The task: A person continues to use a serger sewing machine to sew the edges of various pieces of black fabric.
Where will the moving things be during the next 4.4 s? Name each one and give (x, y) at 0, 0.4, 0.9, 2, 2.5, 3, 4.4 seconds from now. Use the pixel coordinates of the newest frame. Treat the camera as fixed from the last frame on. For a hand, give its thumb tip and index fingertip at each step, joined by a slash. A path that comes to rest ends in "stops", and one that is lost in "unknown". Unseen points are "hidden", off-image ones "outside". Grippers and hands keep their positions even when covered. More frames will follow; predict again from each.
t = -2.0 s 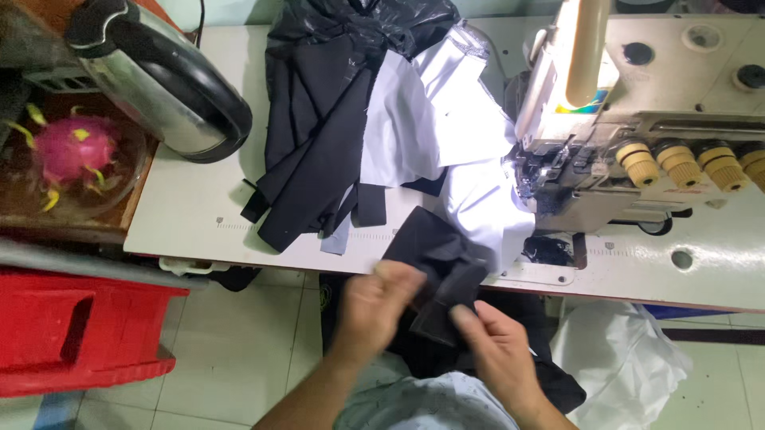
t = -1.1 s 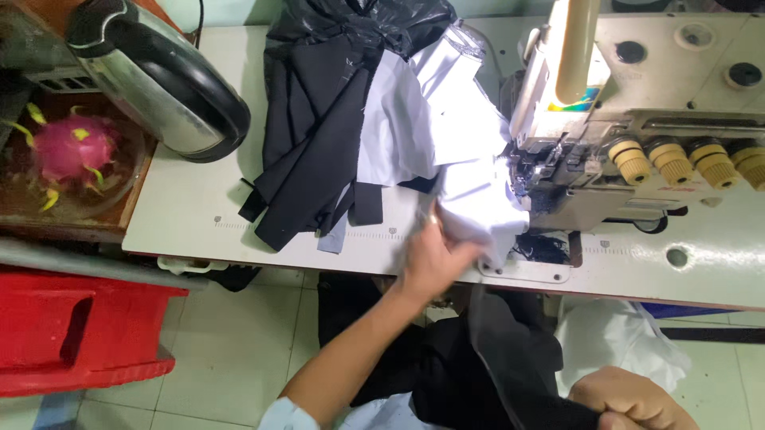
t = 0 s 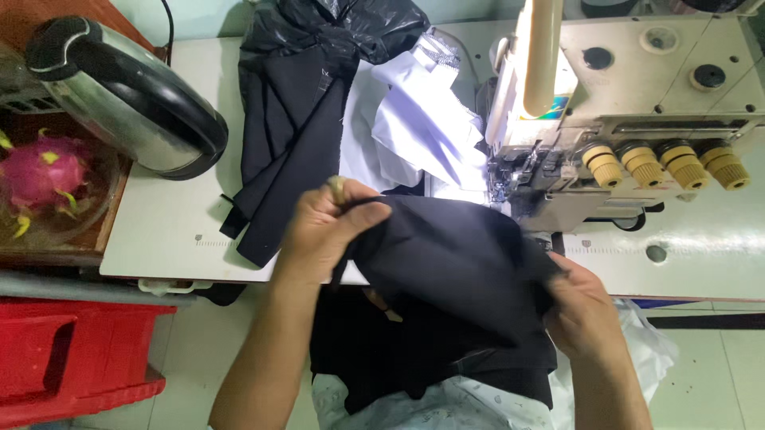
black fabric panel: (448, 269) (404, 269) (396, 260) (405, 254) (412, 250) (419, 243) (431, 219)
white fabric piece: (428, 122) (428, 122) (428, 122) (428, 122) (422, 111) (459, 85) (459, 85)
left hand: (386, 214)/(375, 208) (466, 252)/(452, 216) (514, 282)/(493, 221) (479, 237)/(478, 201) (471, 191)/(482, 159) (471, 169)/(459, 155) (428, 222)/(407, 202)
right hand: (538, 272)/(516, 258) (480, 240)/(463, 262) (480, 271)/(460, 264) (484, 262)/(478, 273) (485, 259)/(478, 262) (476, 268)/(476, 273) (487, 251)/(492, 236)

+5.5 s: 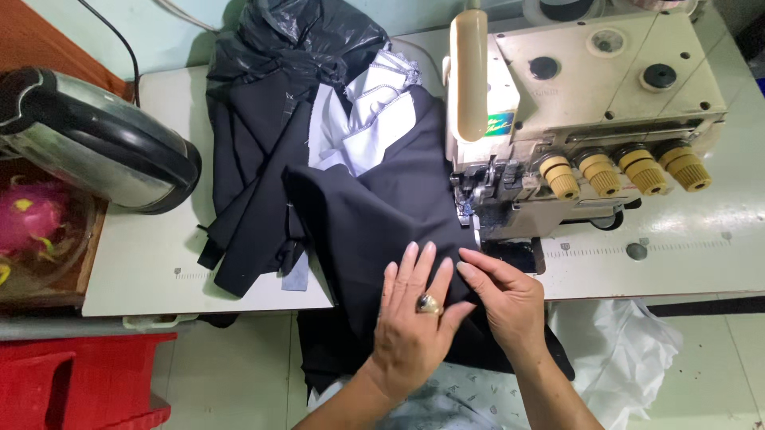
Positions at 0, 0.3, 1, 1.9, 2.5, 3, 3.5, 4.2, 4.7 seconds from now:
black fabric panel: (388, 227) (380, 220) (374, 205) (361, 183) (357, 202) (376, 226) (375, 237) (384, 215) (382, 217)
left hand: (472, 310)/(450, 269) (461, 288)/(446, 240) (442, 209)/(445, 174) (432, 144)/(428, 113) (435, 201)/(441, 193) (459, 259)/(458, 231) (455, 259)/(459, 228) (460, 273)/(455, 235) (448, 224)/(449, 189)
right hand: (466, 275)/(465, 257) (464, 270)/(465, 252) (455, 268)/(459, 246) (415, 269)/(452, 207) (396, 313)/(391, 283) (474, 313)/(464, 329) (462, 325)/(458, 320) (469, 320)/(462, 316) (463, 278)/(458, 276)

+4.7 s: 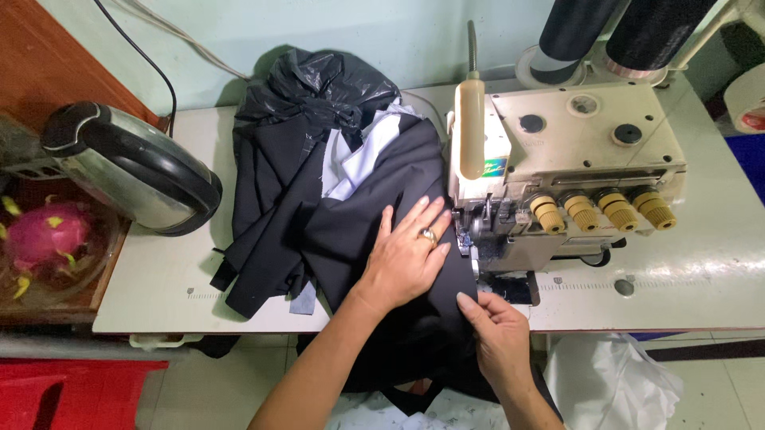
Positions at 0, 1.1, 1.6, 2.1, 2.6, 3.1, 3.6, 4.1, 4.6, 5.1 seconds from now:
black fabric panel: (388, 245) (392, 260) (388, 248) (379, 236) (384, 230) (395, 223) (387, 212) (386, 214) (385, 216) (391, 219)
left hand: (449, 253)/(450, 222) (434, 182)/(423, 175) (463, 299)/(457, 262) (445, 251)/(449, 219) (444, 207)/(442, 193) (441, 177)/(441, 154) (437, 242)/(435, 231) (452, 288)/(454, 254) (447, 246)/(450, 217) (448, 213)/(444, 212)
right hand: (462, 305)/(458, 303) (447, 322)/(467, 340) (463, 358)/(455, 358) (451, 316)/(445, 318) (450, 310)/(444, 305) (456, 302)/(453, 312) (456, 340)/(452, 342) (455, 317)/(460, 334) (453, 299)/(450, 303) (458, 300)/(455, 300)

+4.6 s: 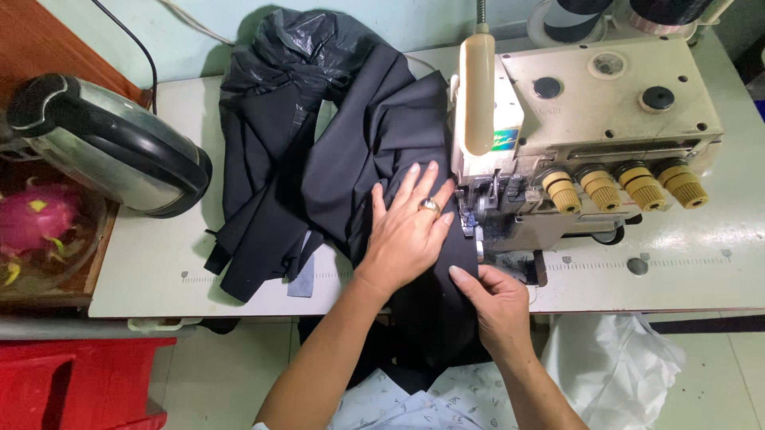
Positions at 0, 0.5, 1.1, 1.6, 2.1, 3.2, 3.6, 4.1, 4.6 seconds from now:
black fabric panel: (382, 191) (389, 194) (389, 183) (383, 165) (376, 156) (383, 175) stops
left hand: (449, 223)/(453, 191) (450, 187)/(446, 185) (432, 120)/(427, 114) (455, 252)/(458, 225) (451, 215)/(451, 188) (452, 247)/(455, 234) (454, 257)/(461, 239) (459, 286)/(461, 259) (456, 281)/(461, 258)
right hand: (455, 278)/(452, 282) (461, 279)/(457, 278) (461, 284)/(469, 275) (459, 274)/(465, 252) (428, 281)/(456, 231) (451, 314)/(439, 322) (462, 330)/(454, 346) (454, 333)/(464, 300) (456, 301)/(469, 266)

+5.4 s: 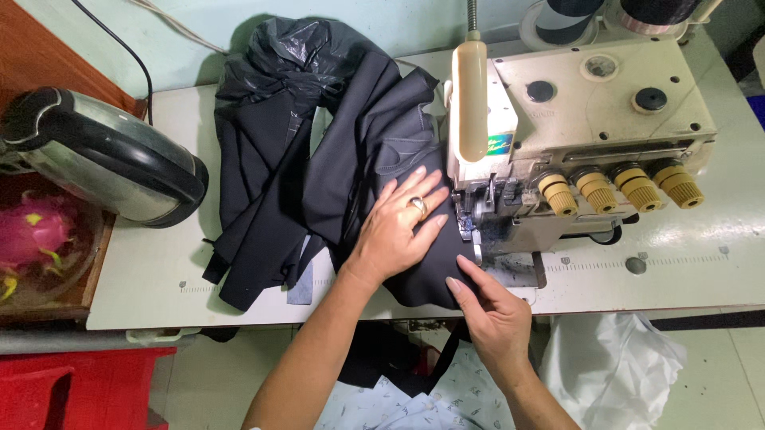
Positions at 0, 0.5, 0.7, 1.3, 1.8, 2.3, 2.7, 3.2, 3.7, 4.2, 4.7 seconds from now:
black fabric panel: (377, 179) (379, 168) (376, 164) (370, 169) (374, 180) (375, 202) (372, 205) (376, 198) (377, 192) (389, 210) (395, 270)
left hand: (443, 225)/(448, 198) (444, 193)/(451, 171) (441, 181)/(446, 159) (410, 159)/(405, 130) (418, 238)/(421, 229) (453, 275)/(458, 258) (460, 287)/(460, 270) (456, 282)/(459, 242) (447, 233)/(451, 196) (387, 173)/(385, 165) (391, 263)/(393, 265)
right hand: (454, 291)/(463, 264) (448, 280)/(452, 257) (438, 288)/(453, 248) (401, 297)/(422, 239) (390, 306)/(393, 274) (467, 313)/(488, 293) (462, 337)/(460, 334) (470, 339)/(458, 332) (463, 296)/(454, 301) (429, 303)/(445, 314) (441, 410)/(435, 395)

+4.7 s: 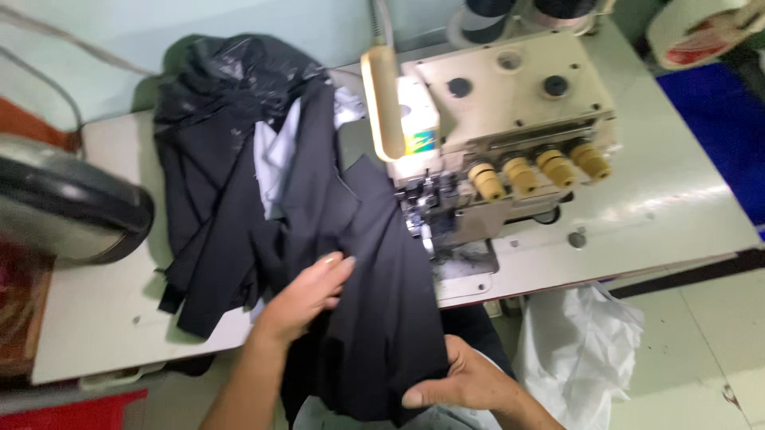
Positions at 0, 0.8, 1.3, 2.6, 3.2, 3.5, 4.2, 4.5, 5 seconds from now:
black fabric panel: (353, 275) (347, 250) (347, 243) (350, 226) (357, 220) (342, 262) (326, 251) stops
left hand: (350, 269)/(354, 271) (426, 303)/(408, 276) (409, 270)/(409, 238) (320, 213)/(277, 192) (312, 238)/(293, 267) (210, 152)/(184, 189) (424, 298)/(408, 269) (419, 289)/(408, 252) (397, 245)/(397, 215)
right hand: (407, 406)/(401, 392) (432, 375)/(427, 377) (426, 344)/(419, 339) (393, 332)/(395, 323) (380, 350)/(376, 345) (421, 400)/(397, 382) (434, 380)/(442, 392) (435, 366)/(434, 371) (423, 319)/(425, 332)

